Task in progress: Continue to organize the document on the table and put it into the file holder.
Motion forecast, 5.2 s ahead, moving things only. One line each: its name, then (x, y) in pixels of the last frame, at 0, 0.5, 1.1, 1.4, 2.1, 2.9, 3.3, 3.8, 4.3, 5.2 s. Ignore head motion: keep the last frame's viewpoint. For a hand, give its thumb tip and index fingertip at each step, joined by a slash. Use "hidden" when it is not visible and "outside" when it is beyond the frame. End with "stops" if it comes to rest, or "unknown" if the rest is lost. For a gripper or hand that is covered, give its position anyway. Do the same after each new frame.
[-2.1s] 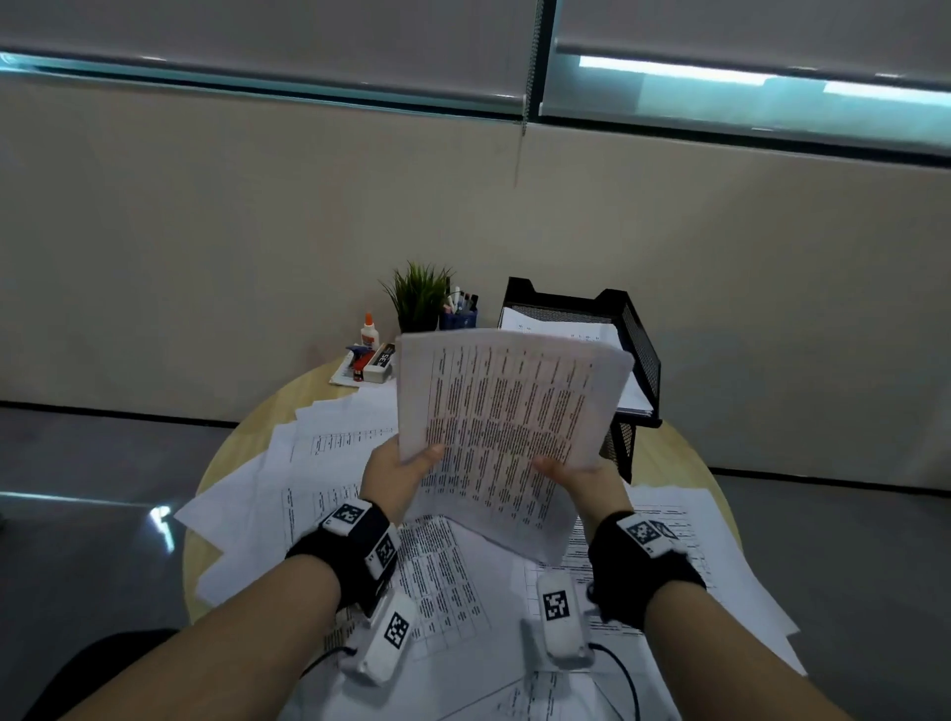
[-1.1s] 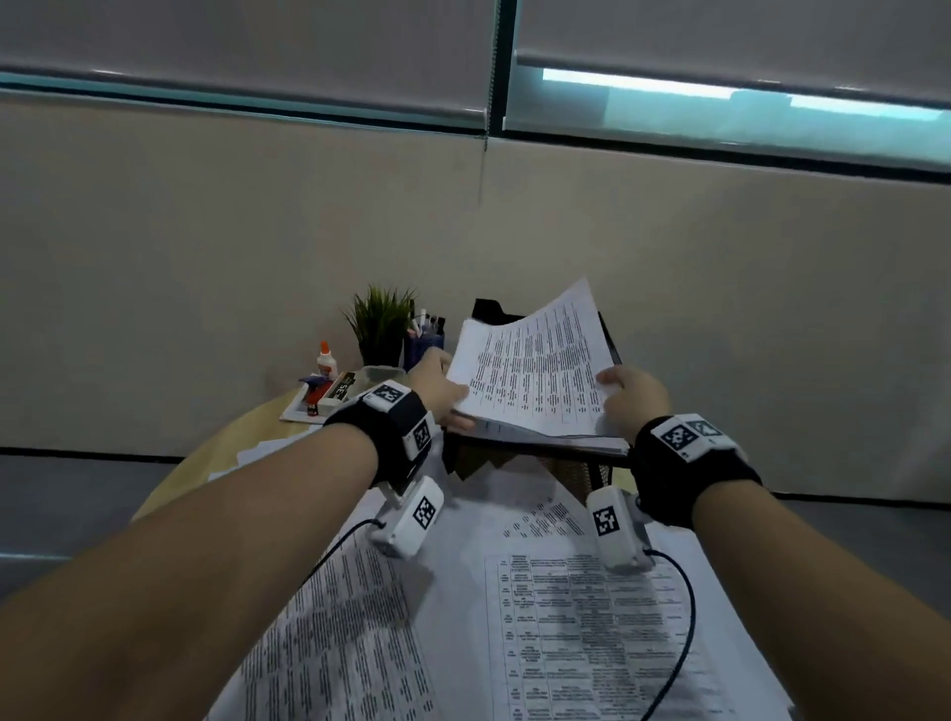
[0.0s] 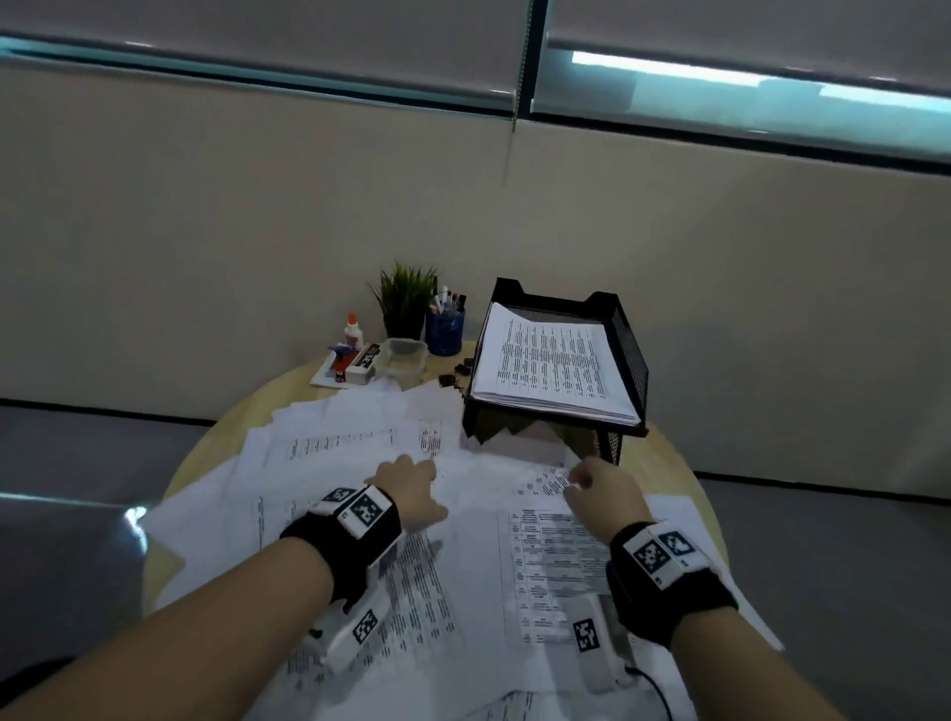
thick bundle of printed papers: (394, 595) (394, 595) (358, 568) (356, 581) (362, 575) (366, 548) (379, 581) (385, 573) (355, 564) (361, 599)
left hand: (445, 508)/(432, 471) (443, 718)/(417, 580) (445, 680)/(425, 635) (429, 601)/(406, 609) (278, 597)/(240, 555) (266, 566)/(263, 548) (301, 571)/(295, 577) (312, 610)/(308, 589) (279, 597)/(264, 604) (333, 601)/(318, 585)
right hand: (572, 488)/(570, 477) (500, 654)/(524, 621) (503, 678)/(509, 600) (537, 634)/(524, 639) (479, 607)/(440, 605) (532, 677)/(488, 689) (580, 625)/(558, 605) (516, 655)/(555, 588) (554, 627)/(561, 617) (415, 571)/(433, 605)

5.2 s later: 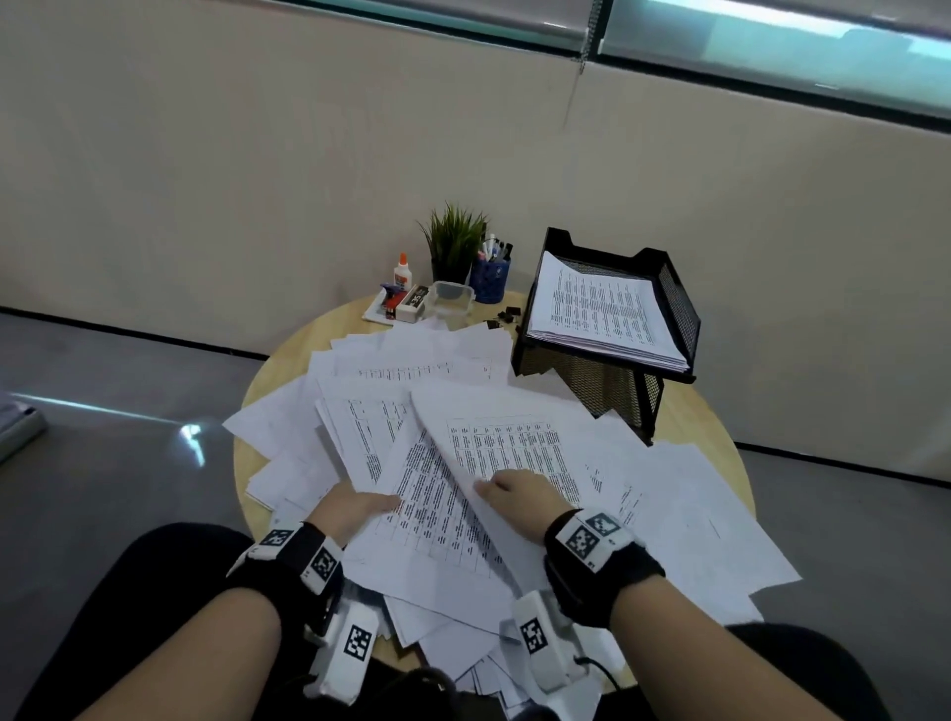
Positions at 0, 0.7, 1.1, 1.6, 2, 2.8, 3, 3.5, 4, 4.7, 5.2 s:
thick bundle of printed papers: (431, 498) (463, 485) (491, 499) (443, 480) (436, 478) (453, 487) (437, 497) (411, 497) (406, 484) (420, 487) (391, 417)
single printed sheet: hidden hidden hidden hidden (556, 457) (603, 386) (561, 444) (504, 488) (491, 482) (524, 482) (570, 464)
left hand: (408, 497)/(384, 489) (418, 475)/(386, 489) (449, 505)/(430, 501) (363, 503)/(333, 503) (356, 503)/(346, 502) (387, 499)/(363, 497) (396, 515)/(386, 497) (411, 510)/(408, 486) (409, 486)/(404, 478) (414, 498)/(391, 484) (326, 437)/(312, 433)
right hand: (479, 479)/(493, 509) (542, 513)/(600, 485) (542, 552)/(584, 517) (571, 538)/(575, 516) (599, 492)/(588, 483) (708, 423)/(691, 404) (656, 477)/(643, 463) (580, 531)/(583, 516) (581, 533)/(571, 521) (607, 530)/(602, 519) (650, 537)/(641, 526)

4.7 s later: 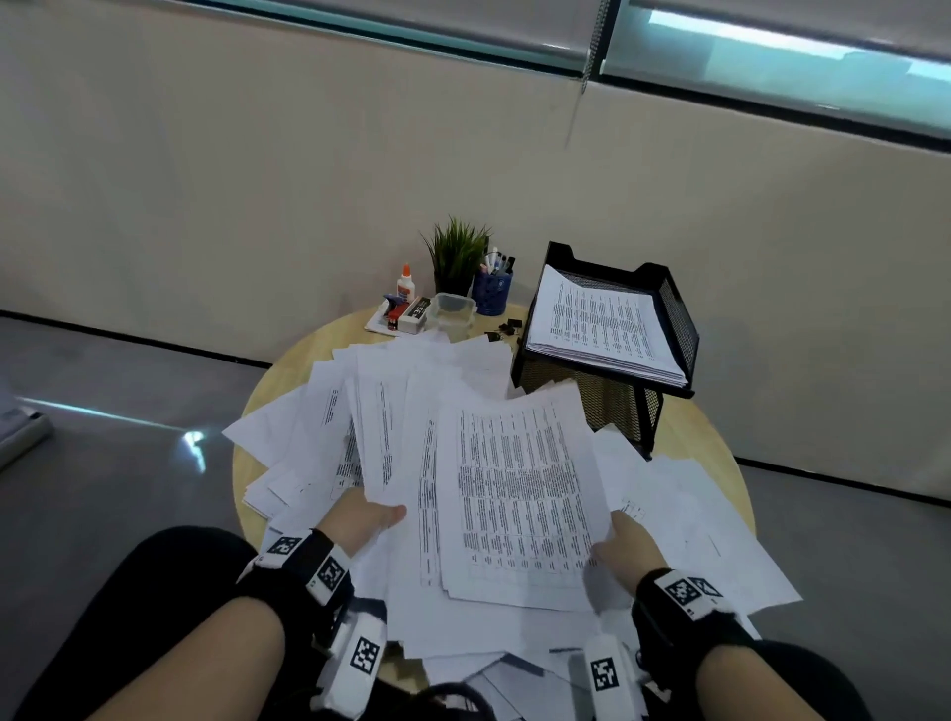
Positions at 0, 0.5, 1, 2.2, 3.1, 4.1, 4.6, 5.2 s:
thick bundle of printed papers: (416, 498) (389, 427) (435, 453) (486, 492) (479, 495) (626, 414) (647, 409) (543, 457)
single printed sheet: (520, 495) (567, 481) (575, 408) (599, 315) (602, 323) stops
left hand: (410, 509)/(387, 495) (324, 446)/(310, 442) (367, 466)/(361, 455) (422, 493)/(418, 485) (423, 487)/(413, 467) (377, 496)/(319, 483) (350, 497)/(316, 467) (399, 482)/(376, 481)
right hand: (604, 545)/(598, 534) (646, 553)/(637, 542) (661, 475)/(637, 453) (652, 353)/(671, 326) (543, 506)/(554, 483) (678, 465)/(675, 435) (691, 456)/(692, 439) (592, 502)/(588, 479)

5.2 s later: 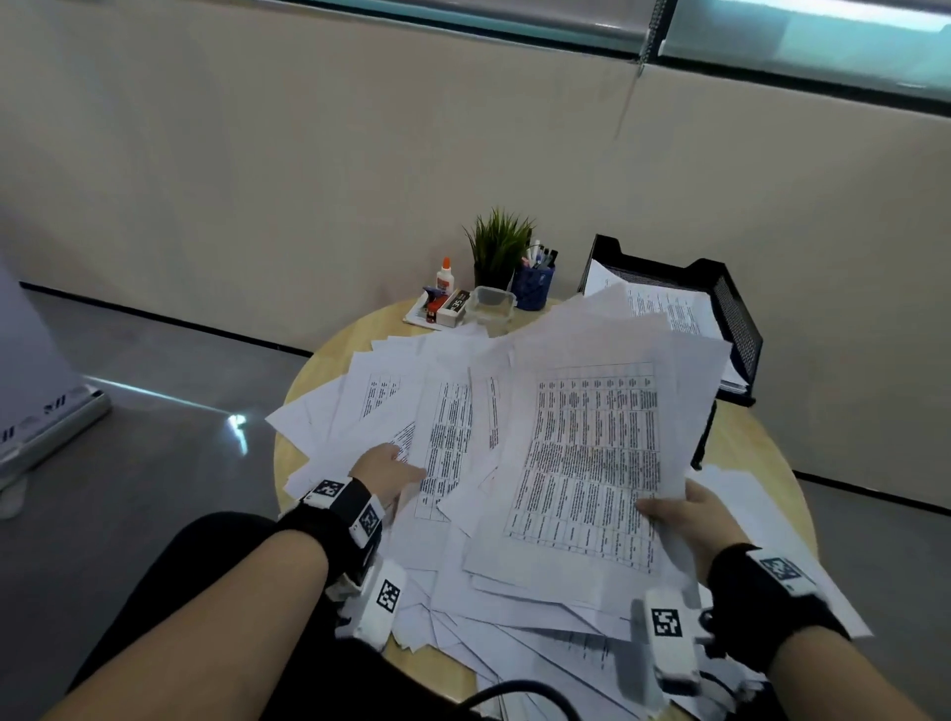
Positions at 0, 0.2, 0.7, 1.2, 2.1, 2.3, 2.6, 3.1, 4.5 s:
thick bundle of printed papers: (587, 461) (552, 493) (518, 521) (539, 431) (594, 353) (603, 377) (604, 337) (610, 359) (607, 362)
left hand: (436, 479)/(413, 475) (442, 469)/(421, 471) (454, 529)/(433, 519) (430, 442)/(440, 422) (517, 298)/(511, 289) (537, 327)/(524, 321) (510, 267)/(523, 283) (488, 270)/(548, 290) (526, 363)/(520, 348)
right hand: (639, 512)/(634, 487) (611, 523)/(610, 503) (564, 519)/(584, 516) (604, 476)/(617, 472) (636, 367)/(646, 336) (636, 373)/(640, 350) (634, 347)/(652, 323) (642, 356)/(654, 336) (620, 397)/(636, 378)

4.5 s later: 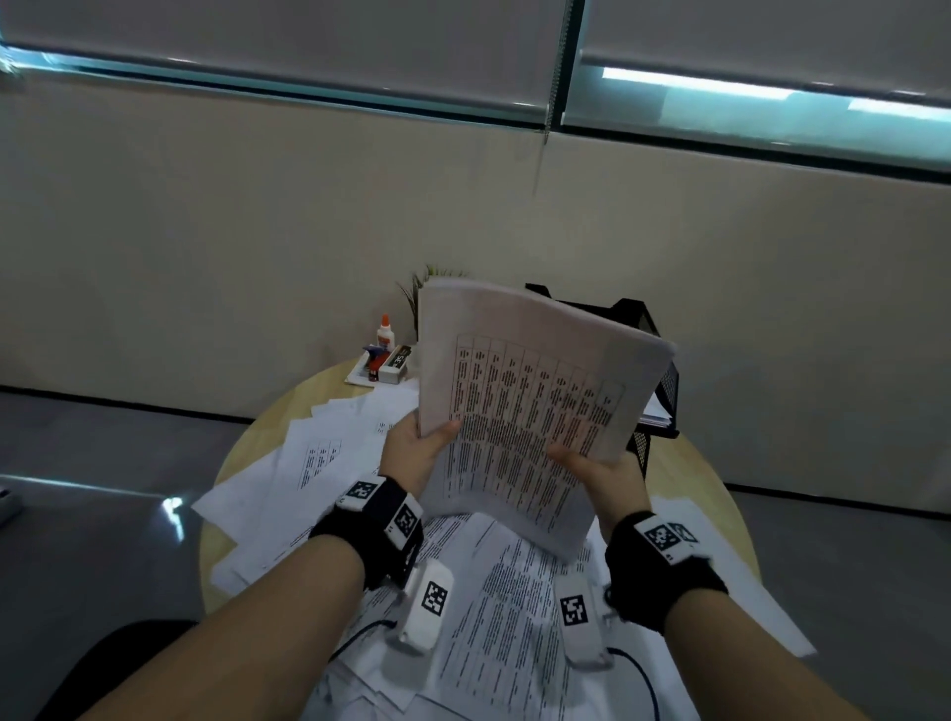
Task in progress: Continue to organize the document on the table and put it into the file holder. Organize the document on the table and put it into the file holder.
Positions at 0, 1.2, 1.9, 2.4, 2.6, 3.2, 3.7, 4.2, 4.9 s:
thick bundle of printed papers: (528, 416) (540, 562) (573, 462) (579, 438) stops
loose bundle of printed papers: hidden (363, 498) (363, 498) (363, 498) (363, 498) (363, 498) (344, 542) (415, 573) (433, 590)
left hand: (456, 421)/(451, 407) (437, 627)/(463, 610) (507, 495)/(513, 479) (526, 444)/(525, 441) (528, 445)/(528, 442) (476, 529)/(464, 512) (444, 605)/(394, 544) (340, 554)/(306, 536) (336, 535)/(333, 540)
right hand: (547, 446)/(560, 426) (594, 569)/(598, 571) (643, 518)/(648, 503) (635, 470)/(628, 461) (631, 475)/(624, 482) (590, 551)/(608, 540) (558, 608)/(597, 583) (589, 614)/(607, 564) (623, 599)/(617, 576)

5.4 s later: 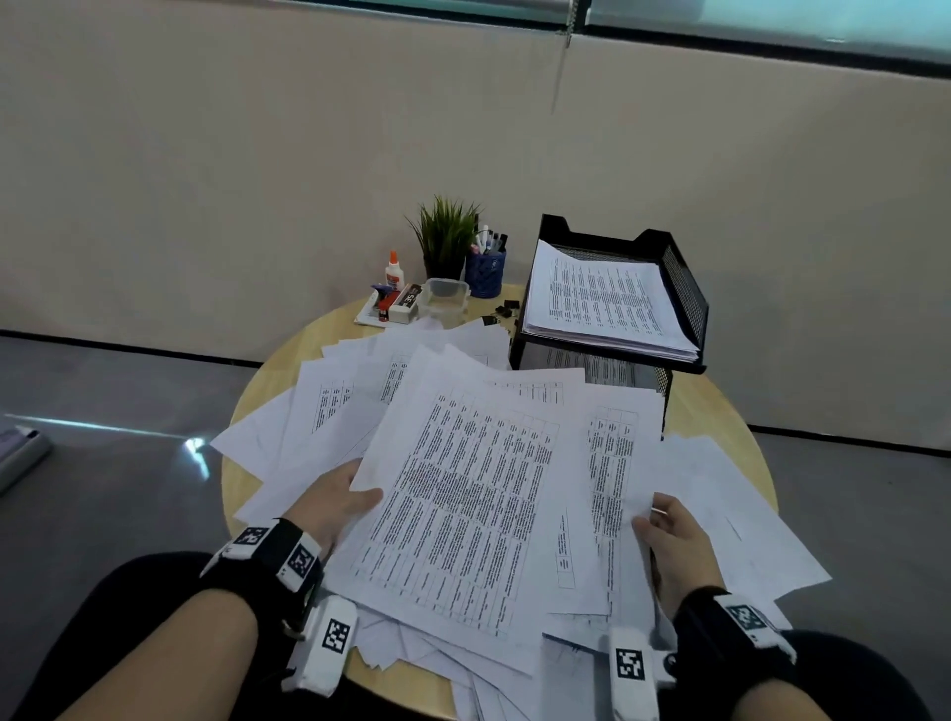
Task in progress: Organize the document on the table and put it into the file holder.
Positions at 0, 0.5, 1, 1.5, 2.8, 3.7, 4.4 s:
loose bundle of printed papers: (468, 505) (484, 528) (492, 533) (525, 533) (557, 538) (555, 528) (603, 359)
left hand: (378, 496)/(386, 471) (417, 519)/(420, 495) (404, 497)/(420, 501) (387, 490)/(399, 496) (452, 511)/(445, 527) (485, 515)/(484, 505) (481, 387)/(475, 353)
right hand: (637, 527)/(631, 506) (595, 510)/(608, 494) (555, 523)/(594, 495) (608, 535)/(602, 517) (617, 548)/(618, 534) (598, 547)/(606, 521) (617, 417)/(624, 412)

